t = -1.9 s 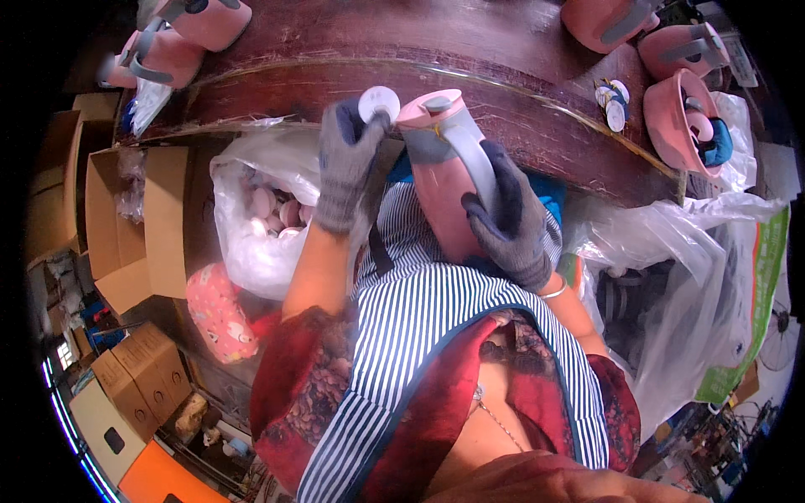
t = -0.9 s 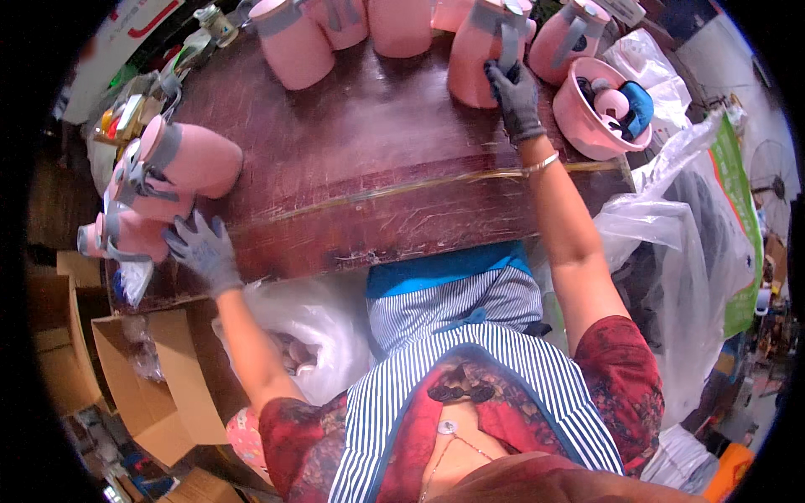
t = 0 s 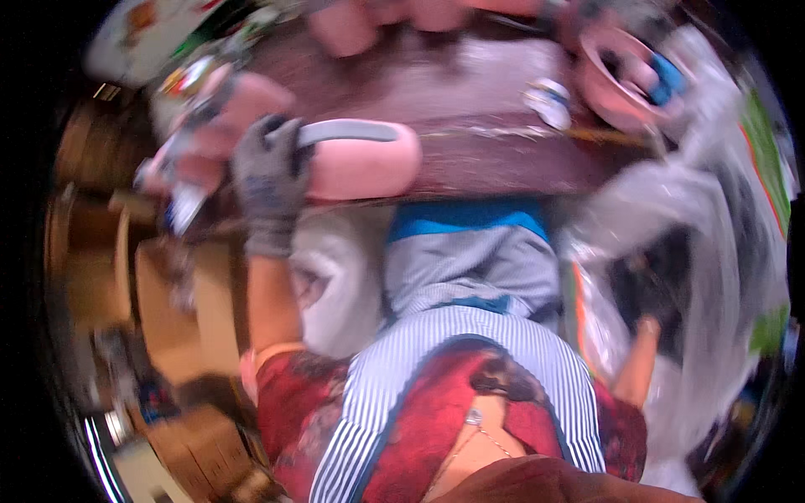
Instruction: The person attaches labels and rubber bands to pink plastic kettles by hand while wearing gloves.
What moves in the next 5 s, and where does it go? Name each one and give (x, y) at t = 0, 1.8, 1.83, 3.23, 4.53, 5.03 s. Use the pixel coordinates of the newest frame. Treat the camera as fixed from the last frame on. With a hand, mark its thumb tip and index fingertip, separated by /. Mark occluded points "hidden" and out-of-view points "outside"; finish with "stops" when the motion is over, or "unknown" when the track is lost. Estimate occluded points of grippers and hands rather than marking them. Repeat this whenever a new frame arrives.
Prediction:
pink kettle with gray handle: (346, 161) (434, 235) (433, 243) (464, 214) (453, 216) (454, 221)
round tag with gold band: (555, 114) (555, 114) (555, 114) (580, 129) (533, 187) (467, 238)
left hand: (304, 145)/(295, 121) (403, 295)/(411, 273) (403, 292)/(414, 277) (464, 216)/(468, 180) (461, 227)/(434, 188) (458, 246)/(456, 210)
right hand: (643, 281)/(652, 279) (512, 230)/(502, 212) (517, 229)/(498, 218) (602, 134)/(604, 129) (561, 168)/(557, 158) (477, 230)/(474, 211)

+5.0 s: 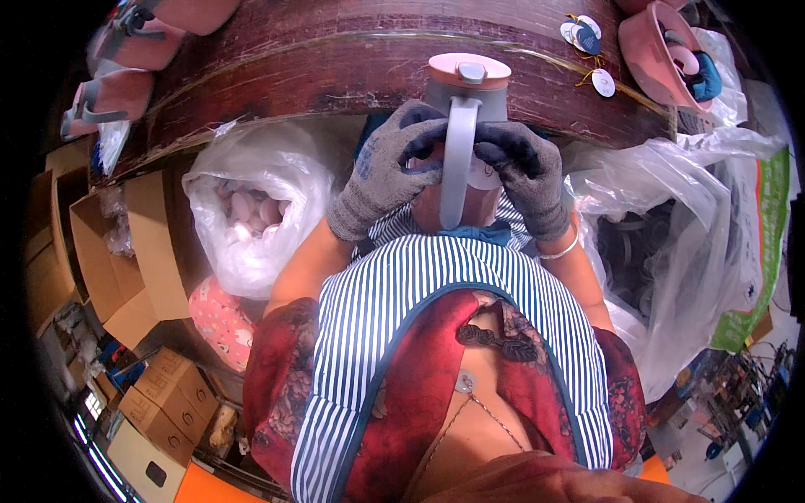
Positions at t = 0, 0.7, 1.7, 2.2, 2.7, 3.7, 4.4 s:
pink kettle with gray handle: (463, 145) (467, 147) (467, 147) (467, 147) (440, 147) (140, 82) (139, 88)
round tag with gold band: (484, 172) (478, 165) (530, 132) (519, 122) (361, 97) hidden hidden
left hand: (448, 167)/(450, 123) (394, 136)/(422, 128) (403, 131)/(435, 88) (478, 141)/(496, 95) (352, 88)/(349, 86) (143, 90)/(137, 91) outside
right hand: (478, 153)/(475, 129) (517, 196)/(510, 139) (536, 150)/(570, 111) (532, 141)/(559, 88) (441, 192)/(442, 131) (498, 132)/(505, 98) (652, 243)/(660, 245)

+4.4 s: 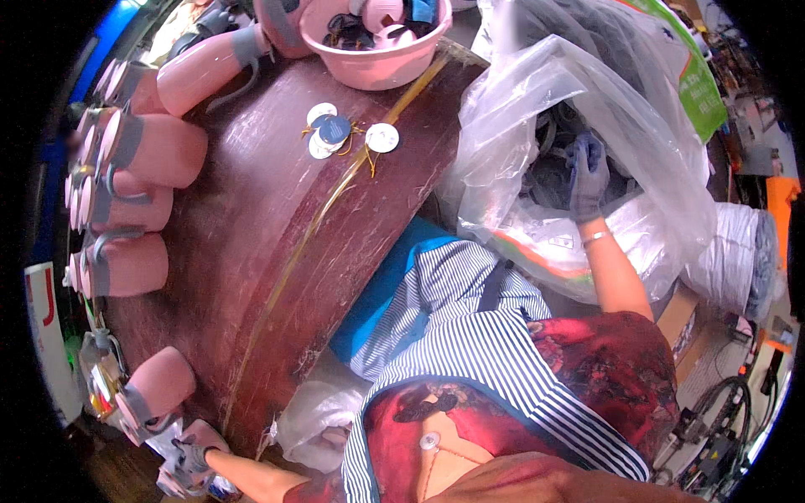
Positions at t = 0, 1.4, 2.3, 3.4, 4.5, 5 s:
pink kettle with gray handle: (123, 264) (123, 264) (226, 348) (379, 385) (383, 329) (381, 336)
round tag with gold band: (382, 137) (382, 137) (382, 137) (382, 137) (393, 157) (377, 313)
gray round kettle base: hidden (442, 254) (427, 267) hidden hidden hidden
left hand: (150, 373)/(147, 385) (222, 399)/(206, 386) (186, 396)/(176, 391) (344, 424)/(341, 425) (372, 339)/(333, 348) (390, 351)/(358, 337)
right hand: (571, 144)/(579, 131) (457, 233)/(445, 201) (446, 301)/(413, 266) (445, 273)/(427, 273) (402, 162)/(385, 149) (386, 299)/(375, 292)

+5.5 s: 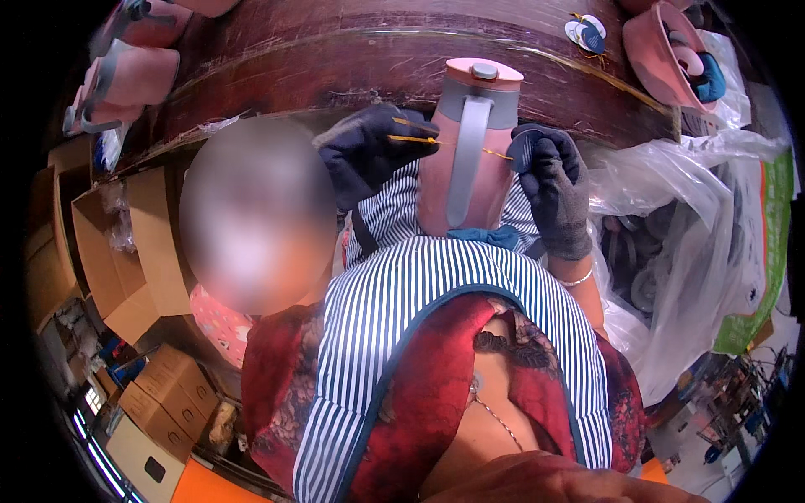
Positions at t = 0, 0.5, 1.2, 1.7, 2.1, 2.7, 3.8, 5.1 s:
pink kettle with gray handle: (470, 151) (470, 151) (470, 151) (474, 134) (446, 131) (191, 52) (164, 42) (164, 42)
round tag with gold band: (523, 151) (495, 119) (440, 64) (461, 53) hidden hidden hidden hidden
gray round kettle base: hidden hidden hidden hidden hidden hidden (625, 208) (576, 104)
left hand: (374, 124)/(410, 110) (405, 88)/(438, 76) (442, 80)/(474, 43) (450, 45)/(461, 16) (401, 129)/(425, 110) (150, 46)/(151, 27) outside outside
right hand: (547, 143)/(532, 130) (517, 133)/(526, 99) (505, 144)/(500, 109) (438, 216)/(426, 187) (419, 234)/(399, 210) (642, 220)/(650, 218) (662, 236)/(670, 209) (537, 123)/(570, 91)

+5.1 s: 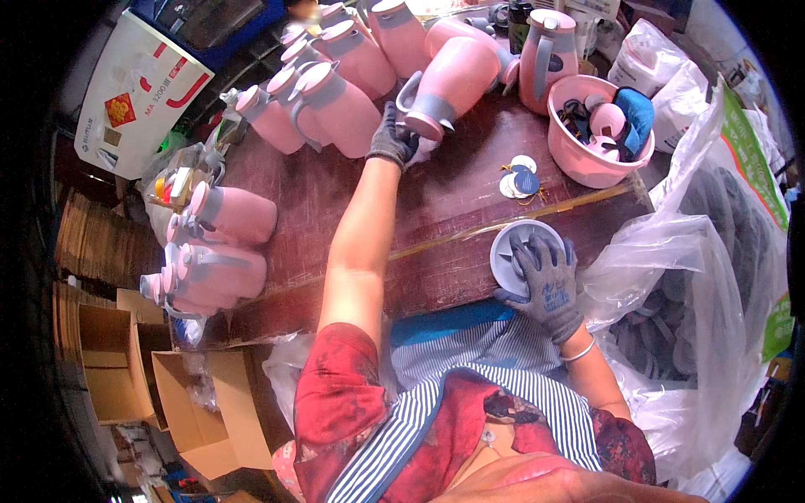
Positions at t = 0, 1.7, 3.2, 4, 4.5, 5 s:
pink kettle with gray handle: (450, 83) (451, 87) (456, 366) (452, 363) (438, 349) (427, 350)
gray round kettle base: (527, 258) hidden (554, 343) (544, 333) hidden hidden
left hand: (406, 100)/(408, 108) (424, 119)/(425, 115) (333, 363)/(325, 333) (370, 357)/(374, 331) (438, 350)/(453, 346) (438, 356)/(434, 337)
right hand: (502, 294)/(518, 250) (478, 100)/(485, 76) (570, 399)/(556, 311) (510, 387)/(503, 344) (530, 201)/(534, 185) (546, 177)/(542, 167)

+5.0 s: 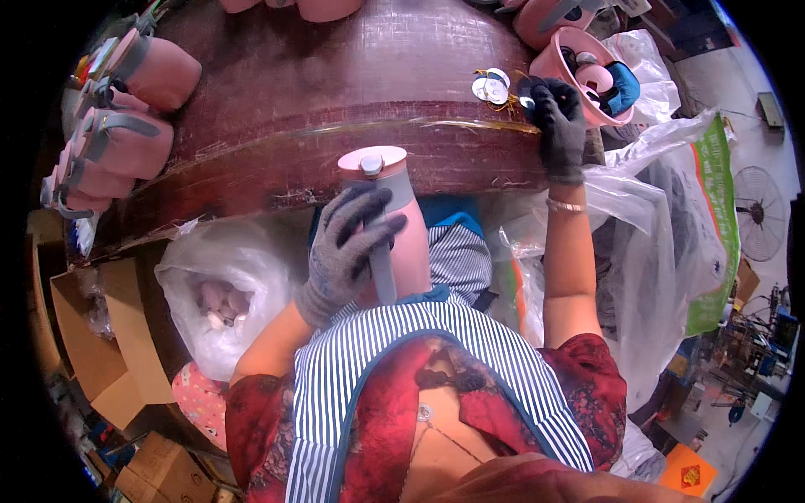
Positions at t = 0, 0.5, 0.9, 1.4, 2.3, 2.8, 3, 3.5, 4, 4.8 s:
pink kettle with gray handle: (387, 229) (372, 240) (368, 251) (368, 251) (381, 232) (313, 212) (168, 176) (128, 145) stops
pink kettle with gray handle: (330, 8) (330, 8) (330, 8) (330, 8) (330, 8) (330, 8) (330, 8) (330, 8) outside (366, 21)
round tag with gold band: (530, 101) (413, 219) (425, 215) (405, 177) hidden hidden hidden hidden hidden hidden
gray round kettle base: hidden hidden hidden hidden hidden hidden hidden hidden (477, 211) (516, 208)
left hand: (388, 243)/(393, 216) (378, 240)/(365, 204) (310, 224)/(334, 200) (393, 228)/(401, 155) (309, 213)/(319, 195) (247, 224)/(246, 190) (157, 217)/(143, 193) (133, 164)/(113, 175) outside outside
right hand: (538, 94)/(536, 85) (418, 220)/(425, 197) (442, 211)/(445, 179) (395, 214)/(392, 154) (373, 268)/(363, 230) (473, 241)/(488, 203) (574, 250)/(580, 250) (602, 283)/(616, 275) (478, 255)/(471, 230) (488, 229)/(518, 181)

